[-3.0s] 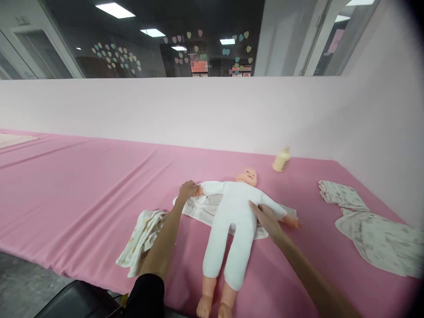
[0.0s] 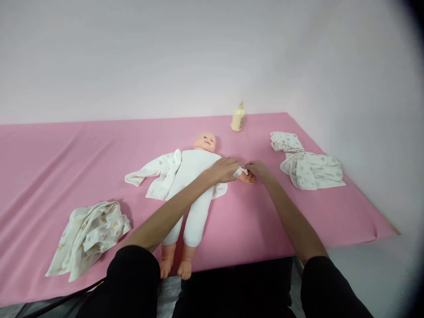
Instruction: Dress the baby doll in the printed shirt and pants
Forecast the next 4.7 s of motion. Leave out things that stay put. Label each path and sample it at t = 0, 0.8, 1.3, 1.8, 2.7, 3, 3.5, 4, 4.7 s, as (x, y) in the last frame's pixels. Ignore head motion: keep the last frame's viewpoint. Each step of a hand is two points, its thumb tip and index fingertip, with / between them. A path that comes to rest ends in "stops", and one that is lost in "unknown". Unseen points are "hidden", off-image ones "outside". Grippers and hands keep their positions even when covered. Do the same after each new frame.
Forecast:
white printed baby shirt: hidden (212, 179) (214, 180) (216, 178) (217, 174) (222, 173) (217, 175) (207, 172) (207, 174)
left hand: (239, 177)/(245, 171) (226, 166)/(224, 160) (231, 167)/(231, 161) (242, 165)/(236, 158) (228, 167)/(230, 161) (220, 160)/(223, 161) (174, 177)/(170, 176) (172, 177)/(171, 183) (171, 193)/(167, 197)

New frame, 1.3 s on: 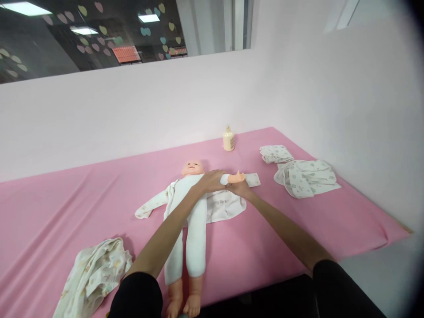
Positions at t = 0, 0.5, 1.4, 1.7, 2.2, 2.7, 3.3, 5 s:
baby doll with white cloth body: (189, 205) (189, 205) (191, 204) (192, 203) (195, 212) stops
white printed baby shirt: (213, 201) (215, 199) (214, 195) (219, 193) (214, 196) (204, 194) (203, 196) (199, 200)
left hand: (226, 186)/(225, 180) (235, 183)/(230, 176) (224, 186)/(225, 180) (216, 181)/(219, 182) (174, 204)/(171, 203) (171, 205)/(171, 211) (172, 221)/(168, 225) (177, 183)/(179, 184)
right hand: (226, 186)/(229, 183) (231, 175)/(233, 178) (234, 177)/(235, 177) (221, 183)/(220, 183) (227, 203)/(231, 205) (200, 193)/(199, 192) (209, 214)/(205, 210) (197, 179)/(198, 177)

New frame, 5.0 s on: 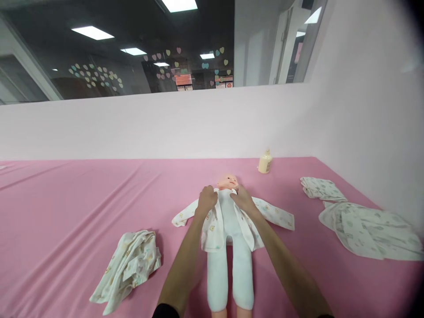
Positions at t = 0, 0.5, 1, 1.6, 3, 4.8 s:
left hand: (214, 192)/(215, 194) (217, 187)/(216, 194) (221, 189)/(221, 195) (220, 187)/(221, 189) (219, 192)/(223, 190) (227, 189)/(229, 187)

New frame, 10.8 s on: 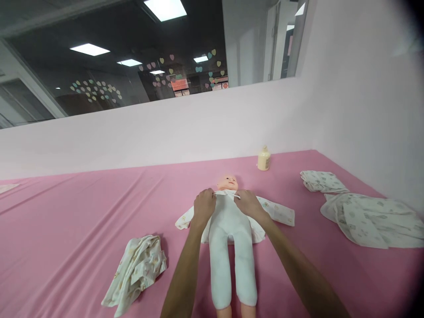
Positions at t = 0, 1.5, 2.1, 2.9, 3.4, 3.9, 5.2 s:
left hand: (212, 196)/(214, 200) (226, 198)/(230, 200) (227, 194)/(226, 202) (226, 193)/(225, 200) (227, 192)/(223, 200) (226, 192)/(226, 200) (226, 192)/(228, 197)
right hand: (238, 199)/(239, 204) (234, 197)/(232, 203) (233, 199)/(229, 204) (232, 199)/(224, 203) (233, 199)/(224, 202) (232, 199)/(225, 205) (233, 194)/(235, 200)

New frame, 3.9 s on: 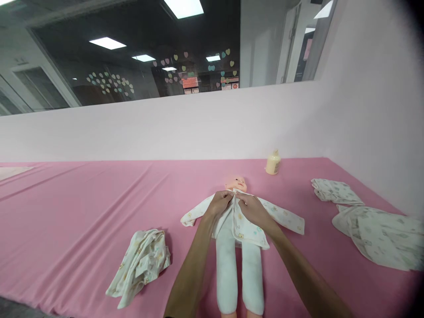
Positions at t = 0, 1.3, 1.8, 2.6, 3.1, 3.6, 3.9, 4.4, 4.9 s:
left hand: (236, 193)/(235, 201) (235, 193)/(237, 199) (236, 197)/(239, 200) (230, 201)/(233, 200) (226, 197)/(228, 201) (233, 193)/(232, 198) (235, 194)/(235, 200) (237, 198)/(238, 202) (234, 203)/(238, 205)
right hand: (242, 201)/(234, 206) (242, 196)/(244, 202) (241, 199)/(244, 203) (241, 202)/(241, 200) (248, 199)/(247, 201) (247, 205)/(247, 207) (248, 202)/(252, 203) (242, 201)/(245, 204) (240, 200)/(237, 206)

